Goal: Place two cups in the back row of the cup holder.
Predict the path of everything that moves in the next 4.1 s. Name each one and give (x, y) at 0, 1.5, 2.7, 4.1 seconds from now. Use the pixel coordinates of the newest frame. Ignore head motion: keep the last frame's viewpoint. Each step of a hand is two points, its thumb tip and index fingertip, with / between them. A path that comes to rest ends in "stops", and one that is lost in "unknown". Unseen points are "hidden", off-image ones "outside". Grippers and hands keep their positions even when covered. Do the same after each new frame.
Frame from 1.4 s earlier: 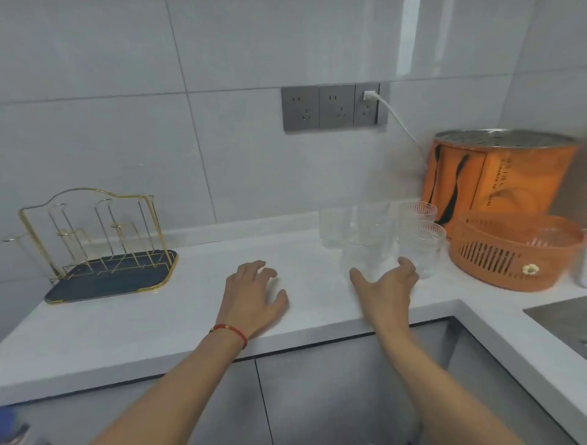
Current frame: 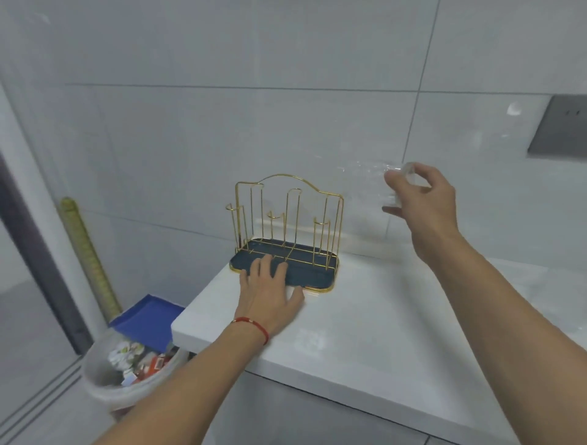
clear ribbed glass cup: (376, 184) (261, 203) stops
clear ribbed glass cup: hidden hidden (569, 291) (381, 164)
left hand: (298, 285)/(286, 265) (295, 284)/(277, 271) (508, 351)/(485, 329) (310, 287)/(294, 273)
right hand: (388, 172)/(403, 164) (261, 159)/(262, 160) (526, 300)/outside (374, 154)/(389, 137)

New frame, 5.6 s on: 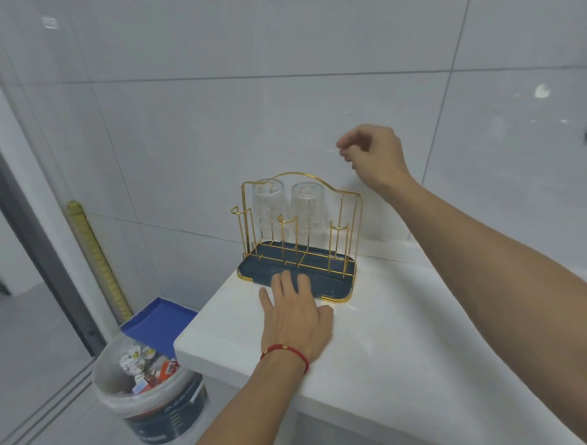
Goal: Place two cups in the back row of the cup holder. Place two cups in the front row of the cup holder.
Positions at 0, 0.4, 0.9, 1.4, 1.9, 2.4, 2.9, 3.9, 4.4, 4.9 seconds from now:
clear ribbed glass cup: outside outside outside outside outside (401, 279) (395, 162) (346, 210) stops
left hand: (317, 305)/(306, 292) (308, 298)/(322, 298) outside/(557, 394) outside outside/(572, 338) (386, 270)/(366, 264) (338, 303)/(329, 297) (341, 303)/(329, 302) (350, 304)/(339, 335) outside
right hand: (354, 152)/(338, 148) (444, 313)/(426, 305) outside outside outside (432, 267)/(428, 274) (386, 144)/(416, 127) (355, 201)/(360, 180) (526, 314)/(509, 308) outside

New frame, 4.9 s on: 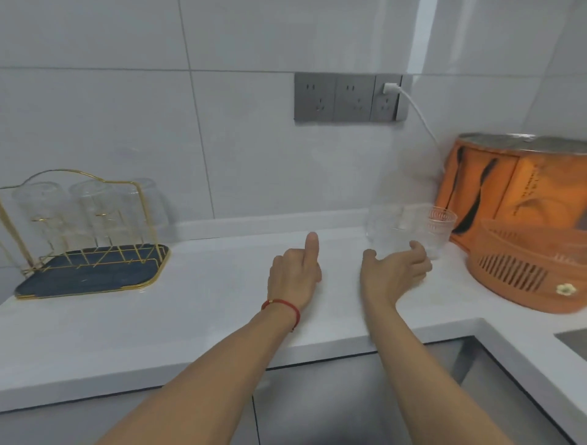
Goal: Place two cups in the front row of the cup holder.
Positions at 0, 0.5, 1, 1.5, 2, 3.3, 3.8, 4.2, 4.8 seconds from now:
clear ribbed glass cup: (393, 242) (364, 232) (156, 257) (17, 193) outside (20, 240) stops
clear ribbed glass cup: (434, 229) (434, 229) (434, 229) (434, 229) (434, 229) (434, 229) (434, 229) (423, 229) (282, 256)
left hand: (313, 236)/(318, 276) (289, 249)/(293, 266) (143, 244)/(160, 248) (71, 304)/(66, 280) (74, 307)/(75, 285) (224, 285)/(222, 266) (346, 277)/(342, 255) (343, 278)/(337, 260) (270, 238)/(253, 229)
right hand: (370, 255)/(410, 246) (342, 241)/(379, 237) (160, 245)/(172, 230) outside outside (309, 243)/(314, 226) (401, 247)/(450, 242) (400, 239)/(448, 245) (265, 280)/(288, 237)

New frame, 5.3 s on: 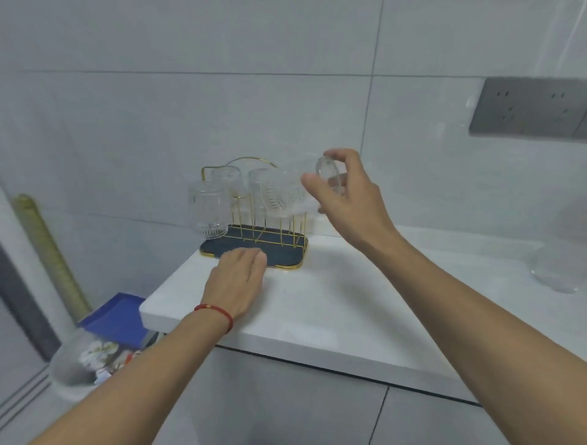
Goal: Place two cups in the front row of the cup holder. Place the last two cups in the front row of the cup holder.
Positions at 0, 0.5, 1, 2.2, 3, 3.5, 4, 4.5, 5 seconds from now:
clear ribbed glass cup: (298, 186) (242, 190) (244, 218) stops
clear ribbed glass cup: (559, 264) hidden hidden (573, 258) (441, 260) (348, 230) (288, 188) (283, 221) (282, 219)
left hand: (257, 254)/(262, 260) (269, 274)/(271, 259) (270, 275)/(270, 261) (478, 309)/(466, 286) (456, 262)/(396, 221) (303, 258)/(303, 254) (300, 283)/(297, 261) (300, 285)/(297, 272) (290, 283)/(290, 291)
right hand: (305, 173)/(324, 156) (229, 176)/(240, 150) (226, 199)/(241, 184) (539, 258)/outside (426, 291)/(441, 241) (357, 215)/(371, 204) (275, 176)/(281, 149) (265, 207)/(280, 183) (300, 216)/(304, 194)

